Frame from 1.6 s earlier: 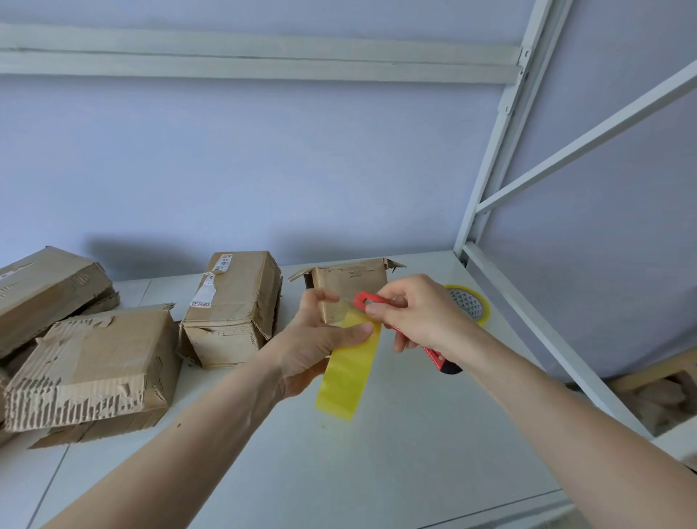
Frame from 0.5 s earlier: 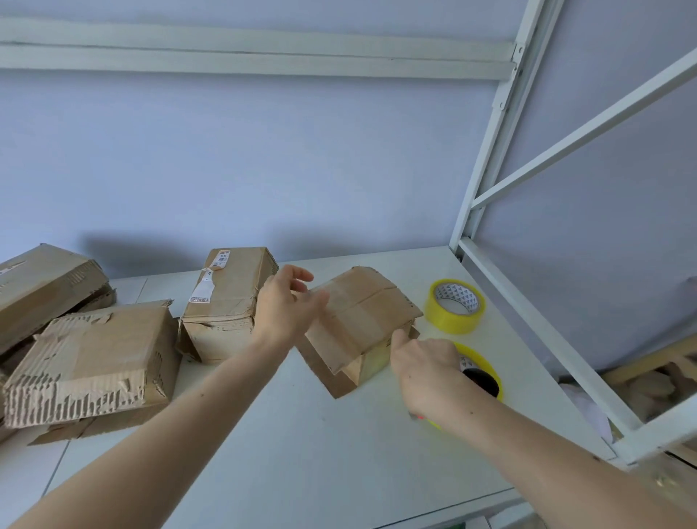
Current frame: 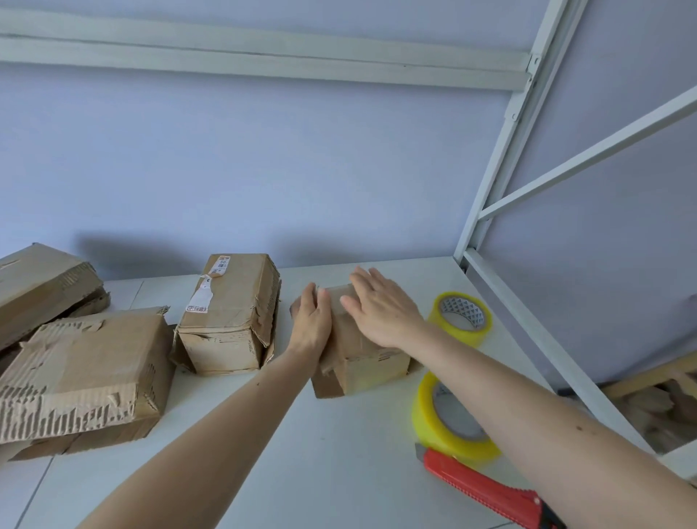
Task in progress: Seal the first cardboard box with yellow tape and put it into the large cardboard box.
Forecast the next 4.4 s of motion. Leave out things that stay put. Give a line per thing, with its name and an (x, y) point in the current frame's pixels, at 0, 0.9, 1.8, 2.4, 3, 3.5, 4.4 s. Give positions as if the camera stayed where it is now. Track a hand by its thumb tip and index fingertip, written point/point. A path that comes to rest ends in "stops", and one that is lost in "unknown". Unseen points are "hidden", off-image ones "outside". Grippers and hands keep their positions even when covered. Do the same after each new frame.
small cardboard box: (357, 344) (367, 338) (375, 318) (370, 320) (355, 289) (354, 319) (361, 318)
left hand: (324, 288)/(325, 279) (333, 286)/(313, 280) (327, 276)/(340, 273) (319, 282)/(344, 279) (313, 259)/(339, 252) (309, 274)/(309, 270) (323, 290)/(337, 290)
right hand: (343, 296)/(352, 275) (346, 264)/(356, 295) (351, 266)/(368, 278) (343, 247)/(355, 281) (339, 250)/(359, 268) (352, 272)/(363, 274) (342, 257)/(358, 275)

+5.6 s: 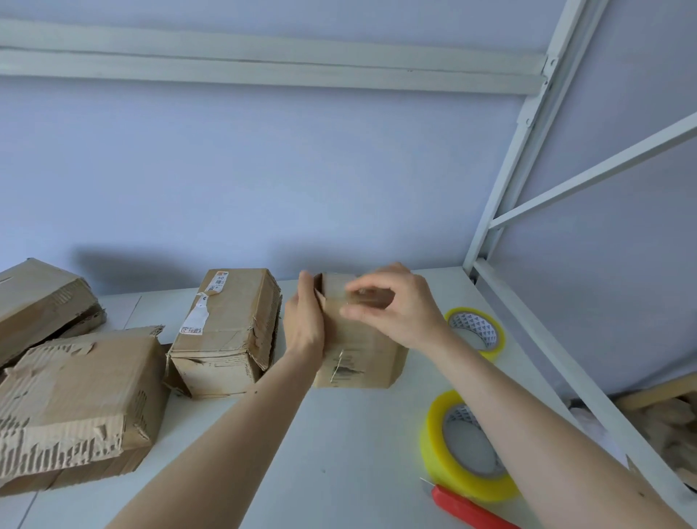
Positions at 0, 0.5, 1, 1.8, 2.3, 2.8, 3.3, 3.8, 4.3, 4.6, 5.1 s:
small cardboard box: (357, 336) (362, 347) (363, 347) (361, 351) (358, 356) (351, 356) (351, 346) (367, 344) stops
left hand: (304, 272)/(339, 292) (313, 303)/(337, 323) (307, 303)/(320, 329) (315, 296)/(344, 325) (324, 312)/(325, 340) (304, 331)/(312, 347) (326, 298)/(330, 314) (358, 325)/(326, 305) (358, 308)/(339, 292) (357, 303)/(343, 293) (348, 300)/(359, 285)
right hand: (344, 303)/(350, 289) (353, 279)/(364, 312) (346, 258)/(351, 277) (371, 293)/(390, 295) (371, 304)/(383, 313) (375, 316)/(393, 313) (330, 305)/(371, 307) (374, 330)/(372, 337) (381, 315)/(394, 300) (391, 304)/(396, 288) (396, 312)/(388, 307)

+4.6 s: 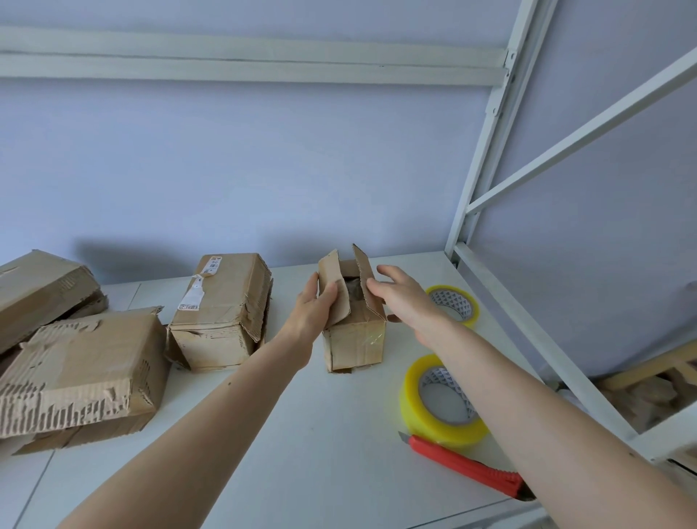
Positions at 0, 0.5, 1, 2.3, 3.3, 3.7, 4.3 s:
small cardboard box: (354, 314) (352, 314) (368, 317) (298, 304) (274, 289) stops
thick yellow tape roll: (444, 400) (444, 400) (448, 411) (432, 406) (432, 406) (436, 414) (387, 315)
red utility knife: (466, 466) (466, 466) (466, 466) (466, 466) (466, 466) (466, 466) (381, 349)
left hand: (339, 279)/(329, 274) (331, 276)/(340, 262) (341, 265)/(351, 259) (274, 275)/(293, 275) (242, 249)/(229, 239) (273, 240)/(256, 224) (327, 258)/(392, 295)
right hand: (370, 278)/(376, 266) (375, 285)/(368, 281) (392, 401)/(436, 394) (290, 333)/(300, 275) (298, 346)/(327, 276) (386, 396)/(409, 369) (370, 266)/(384, 270)

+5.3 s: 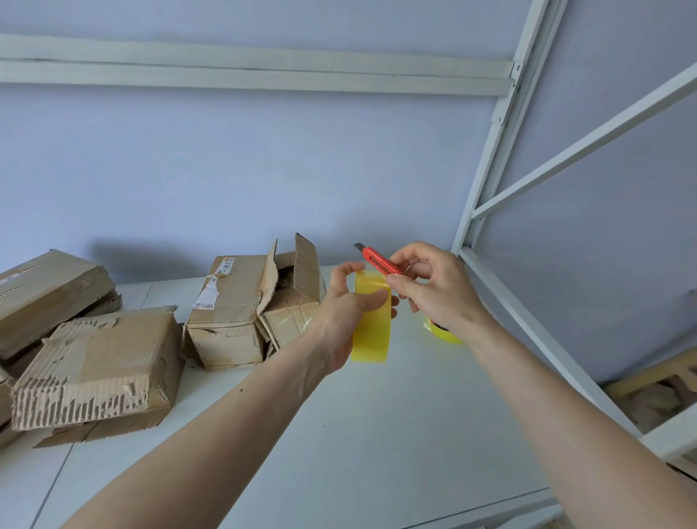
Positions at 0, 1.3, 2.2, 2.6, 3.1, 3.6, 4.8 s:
small cardboard box: (292, 297) (292, 297) (292, 297) (292, 297) (309, 277) (302, 277) (298, 257)
thick yellow tape roll: (371, 316) (326, 367) (326, 359) (327, 357) (330, 363) (331, 365) (322, 340)
red utility knife: (390, 268) (428, 386) stops
left hand: (388, 296)/(371, 266) (349, 310)/(307, 290) (345, 311)/(325, 309) (343, 310)/(320, 305) (345, 328)/(311, 300) (348, 326)/(317, 301) (343, 322)/(320, 302)
right hand: (389, 278)/(391, 269) (322, 228)/(326, 249) (317, 239)/(328, 251) (314, 240)/(327, 246) (310, 261)/(328, 262) (296, 253)/(315, 277) (337, 267)/(318, 274)

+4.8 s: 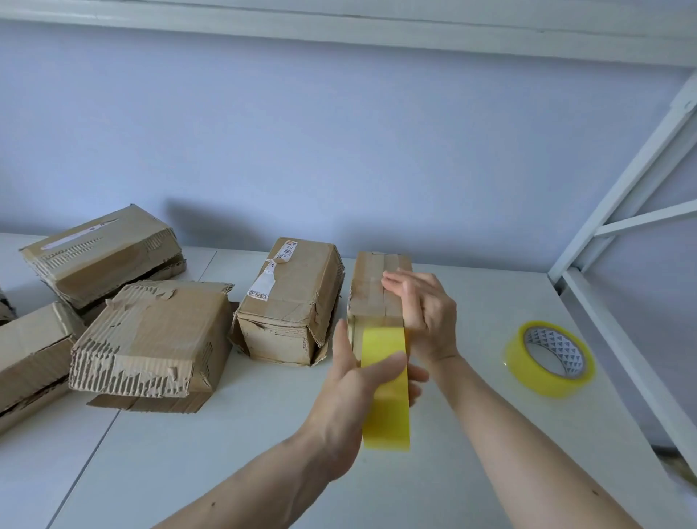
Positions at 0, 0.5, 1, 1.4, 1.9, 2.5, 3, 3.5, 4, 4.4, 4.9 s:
small cardboard box: (378, 294) (386, 266) (399, 276) (396, 278) (399, 275) (424, 266) (427, 299) (415, 299) (408, 290) (408, 280) (404, 281)
thick yellow tape roll: (386, 387) (380, 385) (385, 364) (385, 358) (384, 353) (367, 403) (376, 422) (388, 425) (383, 405) (379, 404) (369, 400)
left hand: (413, 362)/(386, 322) (395, 329)/(380, 321) (402, 314)/(395, 314) (409, 318)/(391, 306) (421, 341)/(387, 307) (417, 359)/(399, 345) (427, 384)/(408, 367) (422, 346)/(429, 375) (412, 398)/(410, 364) (420, 387)/(405, 356) (411, 359)/(399, 344)
right hand: (412, 278)/(386, 279) (414, 207)/(421, 242) (411, 212)/(423, 243) (384, 246)/(403, 228) (374, 285)/(395, 230) (399, 213)/(433, 226) (406, 219)/(413, 247) (388, 217)/(415, 249) (414, 251)/(398, 269) (419, 225)/(403, 266) (423, 215)/(396, 272)

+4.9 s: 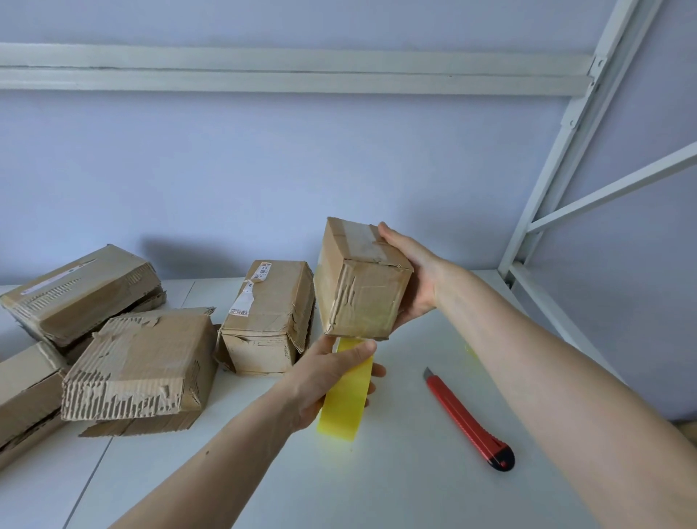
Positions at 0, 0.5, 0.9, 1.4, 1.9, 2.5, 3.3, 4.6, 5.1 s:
small cardboard box: (363, 279) (358, 297) (382, 305) (388, 306) (379, 284) stops
thick yellow tape roll: (347, 389) (355, 398) (367, 399) (371, 388) (376, 362) (377, 362) (375, 359) (370, 371) (373, 391)
red utility knife: (468, 420) (468, 420) (468, 420) (468, 420) (467, 419) (423, 311) (434, 344) (416, 362) (416, 362)
left hand: (378, 347)/(369, 338) (379, 344)/(385, 351) (403, 358)/(403, 367) (394, 333)/(374, 334) (388, 324)/(372, 311) (393, 329)/(378, 303) (391, 329)/(382, 311) (391, 352)/(383, 333) (397, 346)/(391, 341)
right hand: (376, 226)/(361, 278) (401, 197)/(378, 229) (355, 252)/(406, 273) (377, 246)/(411, 276) (425, 403)/(451, 388) (411, 302)/(416, 303) (428, 345)/(425, 339) (372, 312)/(376, 320) (384, 328)/(387, 333)

